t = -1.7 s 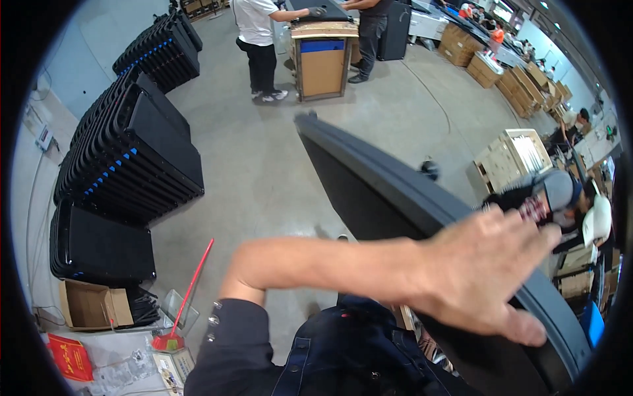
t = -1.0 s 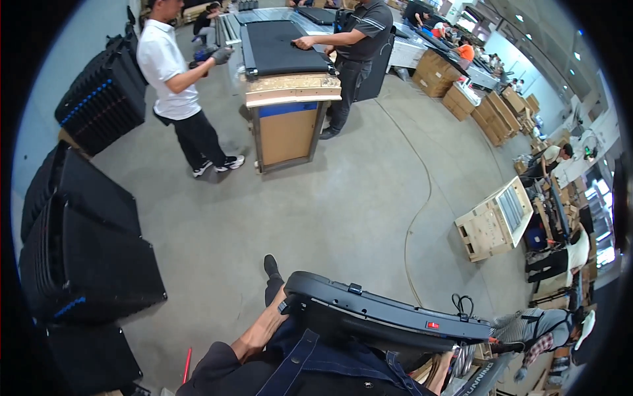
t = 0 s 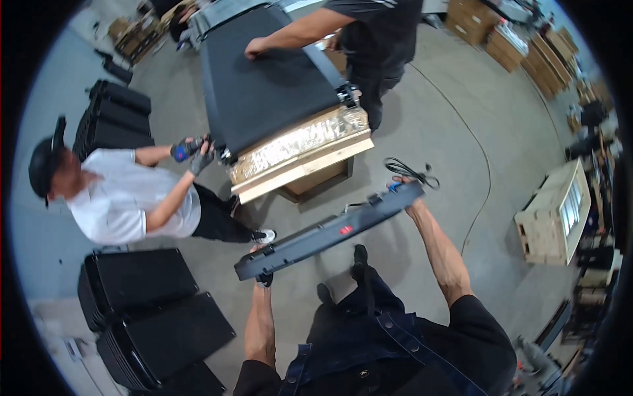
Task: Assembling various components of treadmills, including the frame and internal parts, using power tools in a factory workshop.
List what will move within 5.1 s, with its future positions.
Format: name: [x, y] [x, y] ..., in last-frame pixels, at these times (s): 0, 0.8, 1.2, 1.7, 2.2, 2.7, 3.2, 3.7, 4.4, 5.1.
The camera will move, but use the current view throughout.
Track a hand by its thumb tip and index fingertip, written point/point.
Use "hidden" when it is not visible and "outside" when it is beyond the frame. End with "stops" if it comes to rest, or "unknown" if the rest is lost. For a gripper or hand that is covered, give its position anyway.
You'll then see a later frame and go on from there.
assembled black treadmill: [331, 236] [382, 315] stops
left hand: [258, 253]/[263, 244] [303, 280]/[300, 287] [372, 365]/[370, 362] outside/[374, 394] outside outside outside outside outside outside
right hand: [407, 177]/[397, 181] [352, 376]/[349, 375] outside outside outside outside outside outside outside outside

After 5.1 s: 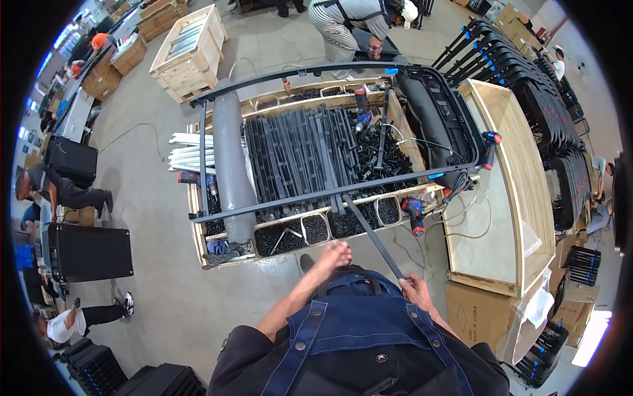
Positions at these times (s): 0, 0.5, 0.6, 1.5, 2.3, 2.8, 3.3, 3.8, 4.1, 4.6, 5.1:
dark metal support bar: [376, 241] [378, 249] [377, 251] [366, 241] [383, 199] [380, 136] [329, 142] [321, 158] [321, 158] [326, 172] hidden
treadmill deck with belt: hidden hidden hidden [422, 49] [422, 49] [318, 90] [306, 110] [305, 118] [312, 111] [321, 112] [312, 139]
left hand: [343, 242]/[345, 244] [321, 224]/[329, 226] [315, 227]/[321, 230] [302, 222]/[308, 211] [323, 177]/[327, 176] [323, 159]/[309, 144] [321, 183]/[314, 186] [312, 178]/[313, 176] [278, 167]/[278, 157] [210, 158]/[214, 160] [231, 201]/[233, 207]
right hand: [401, 281]/[400, 281] [421, 272]/[418, 273] [421, 270]/[418, 271] [410, 266]/[408, 262] [415, 261]/[410, 264] [407, 196]/[401, 173] [332, 149]/[334, 138] [323, 160]/[325, 150] [320, 161]/[326, 149] [462, 107]/[449, 109] [448, 148]/[450, 163]

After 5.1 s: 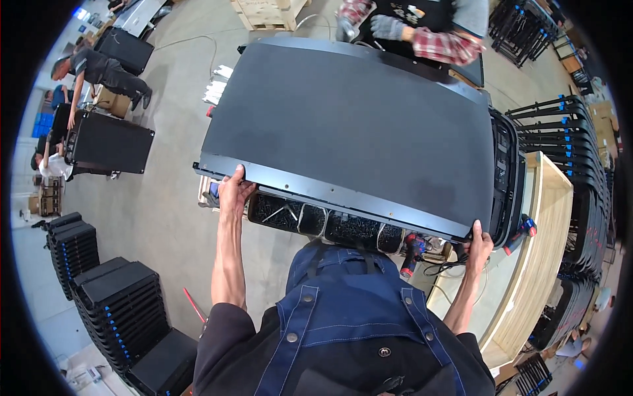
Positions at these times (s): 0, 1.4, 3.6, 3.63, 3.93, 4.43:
treadmill deck with belt: [351, 134] [373, 146] [348, 126] stops
black pneumatic screwdriver: hidden hidden [481, 266] [480, 266] [520, 305] [496, 316]
left hand: [239, 166]/[241, 169] [238, 180]/[249, 174] [312, 254]/[309, 258] [307, 249]/[305, 253] [268, 212]/[265, 214] [267, 202]/[268, 200]
right hand: [479, 221]/[472, 234] [461, 242]/[476, 230] [486, 261]/[485, 264] [490, 264]/[489, 267] [531, 315]/[527, 305] [511, 314]/[508, 296]

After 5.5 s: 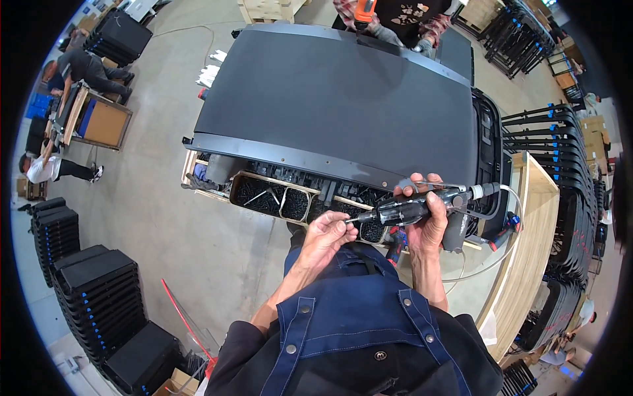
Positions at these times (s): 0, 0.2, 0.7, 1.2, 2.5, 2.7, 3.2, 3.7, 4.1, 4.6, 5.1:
black pneumatic screwdriver: [410, 210] [409, 209] [379, 157] [351, 137] [350, 149] [350, 149] [350, 149] [350, 149] [350, 149] [350, 149] [334, 149]
L-shaped metal socket wrench: [263, 195] [263, 195] [263, 195] [263, 195] [263, 195] [263, 195] [279, 244] [314, 235] [327, 224] [310, 252] [326, 216]
small black bolt: [347, 221] [352, 218] [342, 166] hidden hidden hidden hidden hidden hidden hidden hidden
left hand: [341, 223]/[346, 216] [346, 221]/[343, 215] [335, 162]/[347, 164] [279, 153]/[288, 161] [264, 200]/[266, 194] [262, 204]/[271, 186] [290, 215]/[295, 219] [321, 215]/[318, 211] [330, 225]/[329, 218] [326, 213]/[325, 216] [334, 181]/[339, 186]
right hand: [432, 197]/[430, 175] [428, 194]/[426, 178] [360, 153]/[376, 129] [324, 155]/[321, 136] [302, 217]/[300, 211] [302, 218]/[302, 216] [308, 205]/[304, 203] [337, 210]/[330, 207] [345, 219]/[337, 215] [349, 202]/[349, 191] [322, 161]/[332, 137]

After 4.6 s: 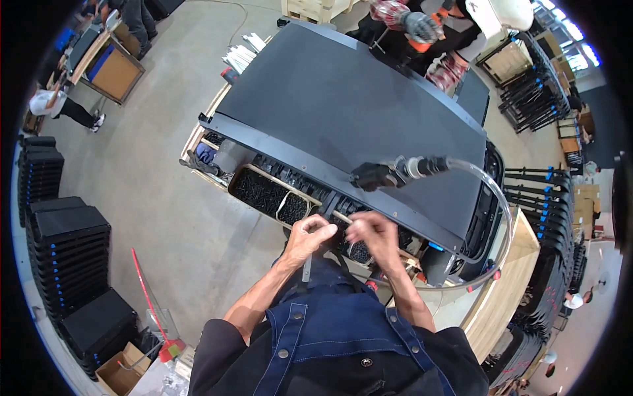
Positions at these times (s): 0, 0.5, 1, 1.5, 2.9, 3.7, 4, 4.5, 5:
black pneumatic screwdriver: [388, 174] [369, 173] [372, 165] [367, 165] [362, 169] [403, 166] [394, 199] [440, 248] [468, 301]
L-shaped metal socket wrench: [308, 262] [320, 224] [323, 211] [331, 212] [340, 211] hidden hidden hidden hidden
left hand: [332, 228]/[328, 230] [339, 196]/[342, 202] [349, 182]/[351, 186] [351, 191]/[350, 188] [343, 185]/[346, 186] [279, 186]/[279, 180] [352, 218]/[353, 209] [407, 266]/[403, 248] [467, 299]/[471, 288]
right hand: [359, 223]/[360, 212] [351, 180]/[366, 160] [360, 173]/[379, 152] [358, 173]/[378, 155] [355, 184]/[365, 152] [381, 157]/[392, 146] [418, 185]/[389, 170] [458, 241]/[439, 219] [453, 299]/[459, 281]

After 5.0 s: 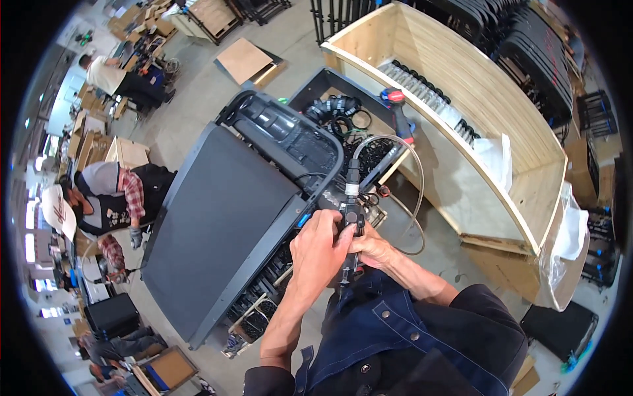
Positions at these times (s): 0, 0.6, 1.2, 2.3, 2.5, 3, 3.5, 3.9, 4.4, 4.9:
black pneumatic screwdriver: [350, 233] [384, 221] [374, 223] [412, 163] [409, 165] [398, 170] [398, 170] [398, 170] [398, 170] hidden
orange pneumatic screwdriver: hidden [384, 192] [384, 192] [384, 192] [384, 192] [384, 192] [399, 193] [408, 219] [388, 249] [352, 277]
left hand: [350, 229]/[335, 220] [394, 222]/[377, 217] [382, 225]/[365, 219] [350, 281]/[345, 266] [359, 292]/[354, 282] [367, 293]/[368, 292] [304, 295]/[296, 293] [313, 284]/[303, 280] [310, 289]/[306, 282] [307, 282]/[305, 278]
right hand: [343, 249]/[333, 222] [365, 244]/[363, 214] [361, 241]/[359, 215] [404, 171]/[411, 163] [405, 175]/[410, 165] [390, 225]/[393, 214] [391, 200]/[395, 189] [403, 221]/[408, 207] [389, 248]/[394, 227] [354, 280]/[362, 252]

